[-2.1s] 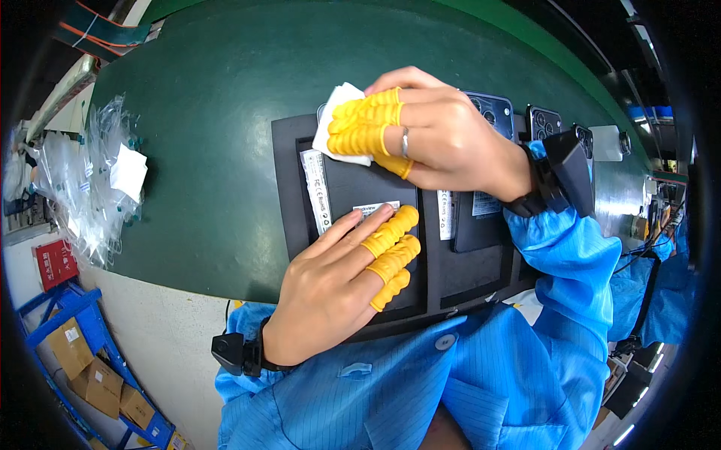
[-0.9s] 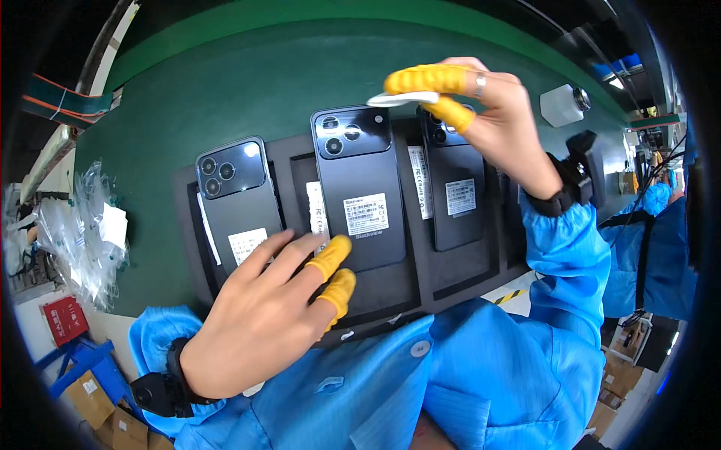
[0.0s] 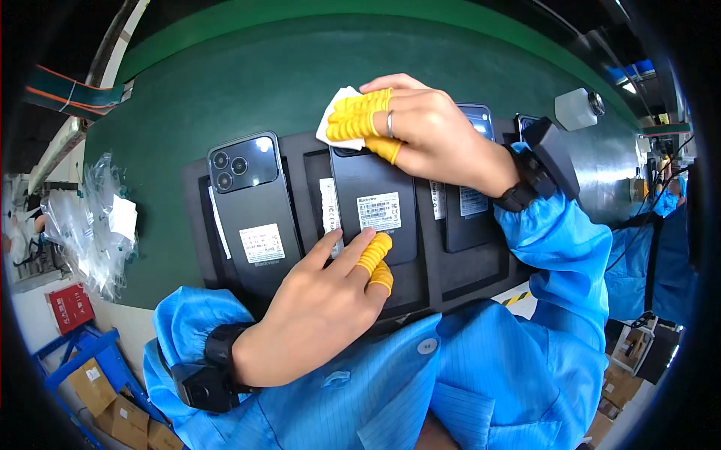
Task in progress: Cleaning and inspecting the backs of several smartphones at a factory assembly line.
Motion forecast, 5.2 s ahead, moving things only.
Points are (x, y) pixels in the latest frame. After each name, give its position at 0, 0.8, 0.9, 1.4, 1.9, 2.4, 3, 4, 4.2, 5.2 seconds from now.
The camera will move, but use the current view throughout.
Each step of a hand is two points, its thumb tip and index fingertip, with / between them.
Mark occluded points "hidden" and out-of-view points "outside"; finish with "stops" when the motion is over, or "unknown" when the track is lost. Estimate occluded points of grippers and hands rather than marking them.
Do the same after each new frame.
white cleaning wipe: (337, 115) (340, 143) (343, 147) (346, 95) (369, 131) (533, 144) (594, 94) (606, 109) stops
left hand: (362, 301)/(367, 280) (366, 302)/(368, 282) (366, 302)/(368, 281) (366, 303)/(369, 282) (363, 300)/(365, 279) (408, 302)/(437, 275) (376, 283)/(411, 253) (457, 130)/(443, 96) (448, 128)/(435, 99) (460, 125)/(462, 113)
right hand: (369, 139)/(369, 133) (366, 191)/(357, 176) (369, 192)/(360, 175) (374, 111)/(361, 98) (398, 169)/(392, 155) (554, 160)/(556, 136) (598, 106)/(603, 95) (456, 244)/(458, 227) (458, 238)/(462, 224) (463, 235)/(456, 221)

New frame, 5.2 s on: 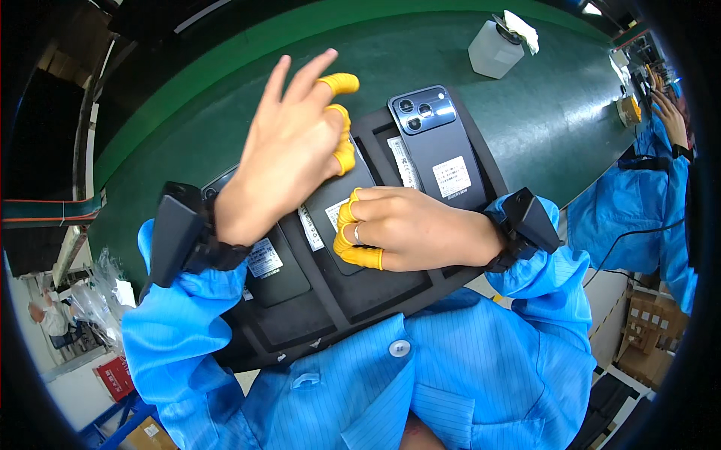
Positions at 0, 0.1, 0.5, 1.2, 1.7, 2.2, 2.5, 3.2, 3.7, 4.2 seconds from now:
clear protective film: hidden (339, 138) (336, 140) (180, 99) hidden hidden hidden hidden hidden (194, 207)
clear protective film: hidden hidden hidden (242, 186) hidden hidden hidden hidden (234, 169) (193, 181)
left hand: (329, 142)/(322, 130) (322, 139)/(314, 126) (326, 141)/(314, 122) (157, 89)/(159, 71) (257, 166)/(245, 137) (262, 166)/(256, 139) (261, 165)/(253, 140) (261, 185)/(253, 166) (226, 163)/(219, 147) (176, 148)/(187, 135)
right hand: (359, 253)/(350, 240) (358, 253)/(349, 240) (357, 252)/(352, 240) (366, 248)/(360, 236) (314, 295)/(313, 286) (314, 285)/(299, 276) (310, 284)/(296, 277) (309, 284)/(292, 276) (306, 284)/(295, 274) (314, 282)/(300, 273)

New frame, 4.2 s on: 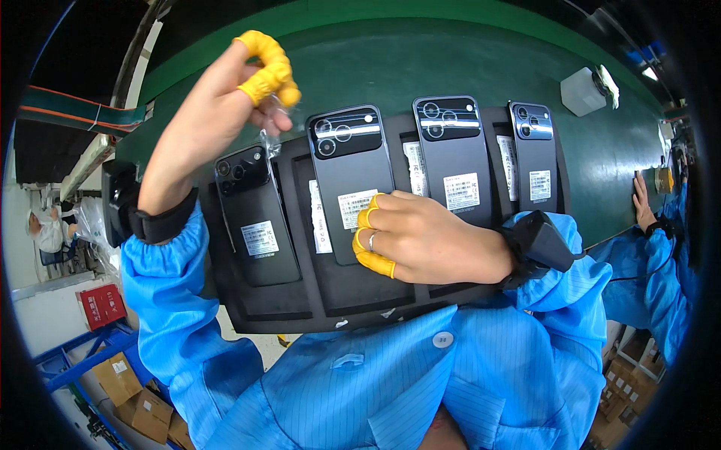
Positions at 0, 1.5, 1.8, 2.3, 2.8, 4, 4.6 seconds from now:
clear protective film: (242, 170) hidden hidden hidden hidden (242, 163) (135, 102)
left hand: (276, 69)/(287, 62) (257, 169)/(237, 150) (252, 172)/(237, 153) (249, 168)/(233, 150) (246, 173)/(236, 161) (249, 177)/(235, 158) (112, 117)/(115, 95)
right hand: (376, 255)/(363, 242) (296, 271)/(292, 255) (298, 267)/(296, 259) (295, 272)/(291, 258) stops

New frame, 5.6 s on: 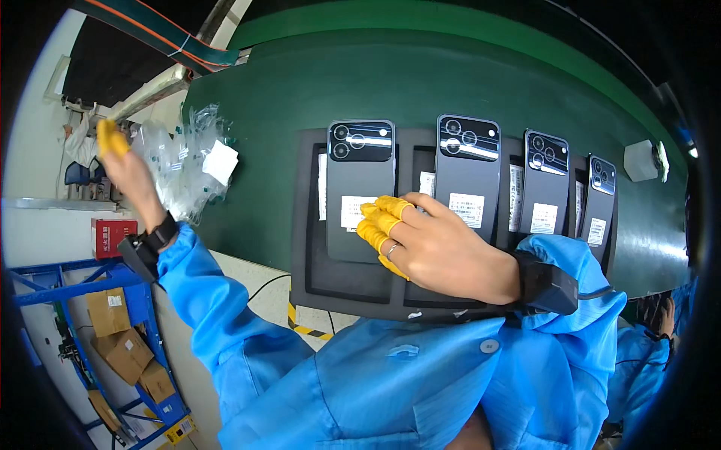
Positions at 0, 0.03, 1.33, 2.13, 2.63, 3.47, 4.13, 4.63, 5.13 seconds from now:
white cleaning wipe: (662, 161) (662, 161) (662, 161) (662, 161) (662, 161) (662, 161) (662, 161) (658, 157) (649, 177)
left hand: (120, 138)/(111, 120) (129, 139)/(120, 123) (506, 140)/(546, 106) (583, 166)/(577, 148) (591, 178)/(590, 157) (82, 128)/(74, 120) (128, 181)/(121, 175) unknown
right hand: (391, 254)/(378, 240) (390, 252)/(378, 238) (602, 253)/(617, 223) (564, 257)/(575, 231) (564, 257)/(577, 232) (569, 262)/(580, 233) (574, 262)/(585, 235) (653, 167)/(664, 151) (659, 186)/(655, 167)

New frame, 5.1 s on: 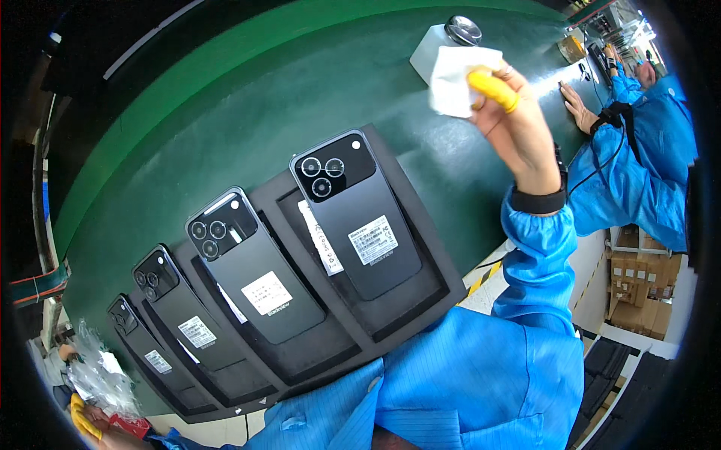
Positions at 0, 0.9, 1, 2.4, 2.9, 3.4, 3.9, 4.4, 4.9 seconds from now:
white cleaning wipe: (460, 79) (363, 137) (364, 138) (478, 161) (514, 159) (463, 174) (136, 230) (128, 270) (144, 252)
left hand: (79, 407)/(72, 402) (345, 336)/(331, 324) (345, 336)/(331, 323) (346, 371)/(358, 332) (380, 323)/(408, 296) (371, 359)/(389, 313) (245, 368)/(239, 352) (251, 367)/(243, 355) (248, 368)/(240, 358)
right hand: (485, 78)/(465, 57) (387, 156)/(364, 141) (388, 158)/(365, 143) (494, 163)/(490, 133) (536, 168)/(536, 132) (500, 169)/(491, 112) (154, 214)/(138, 211) (141, 262)/(130, 262) (172, 248)/(151, 250)

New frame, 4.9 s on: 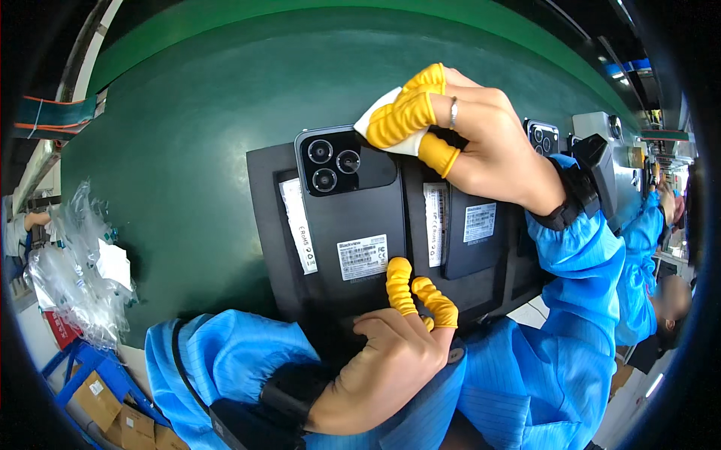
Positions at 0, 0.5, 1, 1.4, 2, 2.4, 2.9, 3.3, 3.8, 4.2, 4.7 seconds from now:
white cleaning wipe: (389, 121) (405, 153) (414, 203) (376, 129) (409, 167) (408, 183) (389, 177) (400, 124) (405, 154) (567, 145) (612, 175)
left hand: (400, 316)/(403, 302) (402, 321)/(407, 304) (409, 321)/(411, 304) (408, 323)/(408, 306) (405, 322)/(408, 303) (411, 323)/(409, 303) (418, 321)/(420, 292) (406, 318)/(408, 299) (405, 319)/(409, 297) (376, 311)/(396, 293) (396, 316)/(394, 283)
right hand: (408, 140)/(387, 126) (428, 179)/(410, 162) (435, 216)/(425, 207) (407, 149)/(388, 135) (436, 191)/(422, 177) (431, 237)/(411, 211) (411, 240)/(398, 219) (416, 130)/(396, 114) (431, 167)/(409, 155) (566, 159)/(574, 125) (615, 186)/(619, 167)

